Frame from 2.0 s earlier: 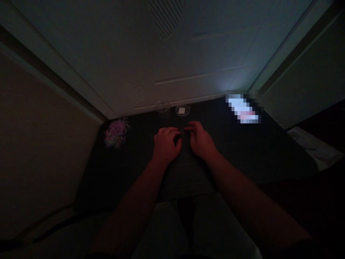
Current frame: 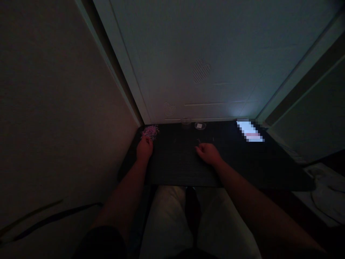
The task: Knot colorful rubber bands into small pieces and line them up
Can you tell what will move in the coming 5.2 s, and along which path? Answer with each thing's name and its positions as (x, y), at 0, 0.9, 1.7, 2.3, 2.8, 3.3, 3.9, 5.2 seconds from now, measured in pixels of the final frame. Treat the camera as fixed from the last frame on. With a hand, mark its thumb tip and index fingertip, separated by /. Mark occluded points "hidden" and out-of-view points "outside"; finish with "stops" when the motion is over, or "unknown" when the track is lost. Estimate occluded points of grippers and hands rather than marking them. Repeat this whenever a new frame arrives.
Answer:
small pale rubber band: hidden hidden (161, 144) (194, 151) stops
left hand: (150, 140)/(150, 140) (151, 140)/(151, 140) (161, 144)/(160, 140) (192, 153)/(193, 152) (193, 154)/(194, 151) (194, 155)/(194, 152) (194, 152)/(194, 153) (195, 156)/(195, 151)

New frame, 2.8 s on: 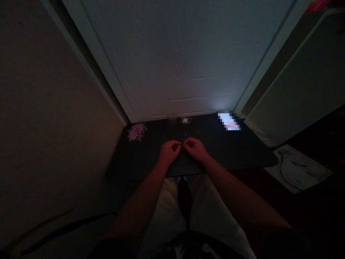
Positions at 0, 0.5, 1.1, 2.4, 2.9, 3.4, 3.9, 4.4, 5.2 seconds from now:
left hand: (180, 147)/(181, 145) (181, 148)/(181, 145) (181, 146)/(181, 147) (182, 149)/(182, 145) (181, 147)/(181, 146) (181, 147)/(181, 147) (178, 145)/(178, 145) (179, 145)/(178, 145) (172, 140)/(172, 141)

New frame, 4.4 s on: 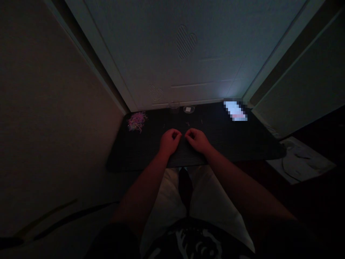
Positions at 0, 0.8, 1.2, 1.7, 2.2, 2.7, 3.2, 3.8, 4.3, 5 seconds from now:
small pale rubber band: (183, 135) (181, 131) (184, 130) (182, 130) (182, 131) (184, 134) (185, 135) (184, 135) (184, 136) (177, 131)
left hand: (180, 135)/(180, 135) (173, 130)/(173, 131) (178, 132)/(178, 133) (174, 130)/(174, 131) (178, 133)/(178, 134) (182, 137)/(181, 136) (182, 138)/(182, 137) (181, 138)/(181, 137) (181, 138)/(181, 137) (175, 132)/(175, 133)
right hand: (186, 137)/(186, 137) (188, 133)/(188, 134) (192, 130)/(192, 131) (190, 131)/(190, 132) (187, 134)/(186, 131) (188, 135)/(187, 134) (188, 135)/(187, 136) (187, 138)/(188, 138) (187, 138)/(188, 137) (189, 132)/(189, 133)

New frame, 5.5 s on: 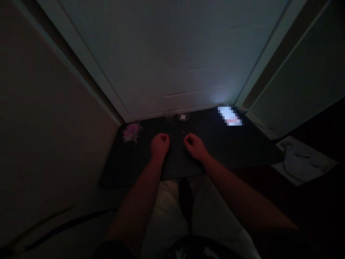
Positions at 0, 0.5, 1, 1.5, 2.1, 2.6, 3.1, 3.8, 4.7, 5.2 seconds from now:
left hand: (168, 137)/(167, 137) (169, 136)/(169, 137) (171, 137)/(170, 137) (172, 134)/(171, 135) (168, 135)/(169, 133) (170, 135)/(170, 135) (170, 136)/(169, 137) (169, 136)/(169, 137) (171, 134)/(170, 137) (138, 147)/(137, 148)

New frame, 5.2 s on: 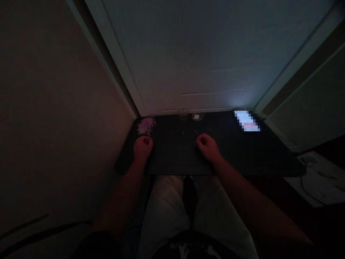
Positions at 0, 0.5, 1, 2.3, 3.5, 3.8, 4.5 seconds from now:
small pastel rubber band: hidden hidden (183, 140) (191, 143) stops
left hand: (151, 139)/(150, 140) (149, 138)/(149, 140) (180, 141)/(181, 142) (189, 144)/(189, 145) stops

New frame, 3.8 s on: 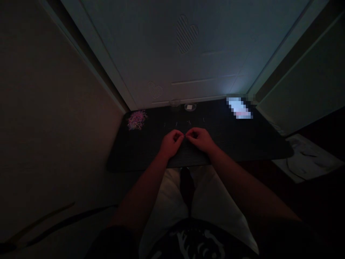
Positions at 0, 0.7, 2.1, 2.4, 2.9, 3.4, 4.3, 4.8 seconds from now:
small pastel rubber band: (185, 135) (185, 136) (185, 133) (187, 133) (186, 134) (185, 135) (184, 135) (196, 126)
right hand: (187, 137)/(186, 137) (187, 137)/(188, 137) (189, 134)/(190, 135) (191, 131)/(193, 132) (188, 134)/(189, 136) (187, 136)/(188, 137) (188, 136)/(188, 137) (199, 128)/(199, 129)

